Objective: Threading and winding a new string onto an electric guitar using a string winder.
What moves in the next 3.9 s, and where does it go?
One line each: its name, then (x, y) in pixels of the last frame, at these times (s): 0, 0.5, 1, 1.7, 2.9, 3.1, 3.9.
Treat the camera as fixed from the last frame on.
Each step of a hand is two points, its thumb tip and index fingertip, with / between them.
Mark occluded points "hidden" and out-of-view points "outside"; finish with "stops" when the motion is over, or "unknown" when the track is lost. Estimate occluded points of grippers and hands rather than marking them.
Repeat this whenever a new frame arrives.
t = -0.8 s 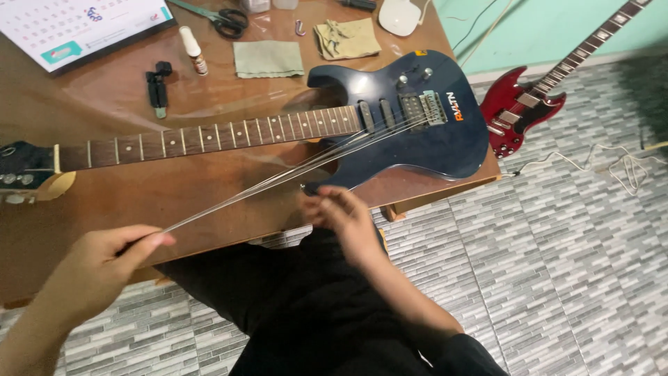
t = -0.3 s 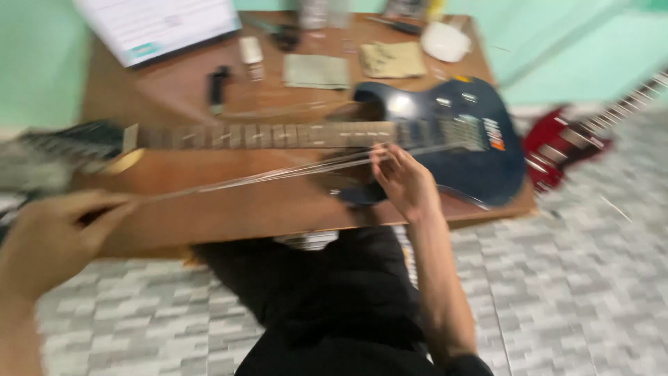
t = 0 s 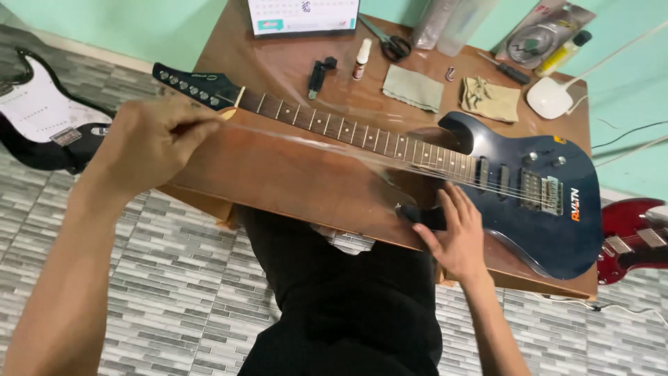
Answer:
dark blue electric guitar: (459, 167) (459, 167) (459, 167) (459, 167) (450, 172) (442, 181) (458, 184)
bunch of loose guitar strings: (365, 157) (377, 137) (368, 121) (362, 123) (368, 144) (372, 147) (379, 116)
left hand: (214, 131)/(222, 122) (234, 90)/(236, 89) (233, 94)/(236, 93) (304, 115)/(290, 118) (293, 98)/(307, 106) (298, 114)/(305, 108) (295, 82)/(307, 79)
right hand: (417, 225)/(442, 193) (407, 157)/(403, 136) (336, 112)/(332, 107) (318, 107)/(319, 110) (581, 262)/(597, 272) (599, 262)/(599, 271) (595, 221)/(592, 248)

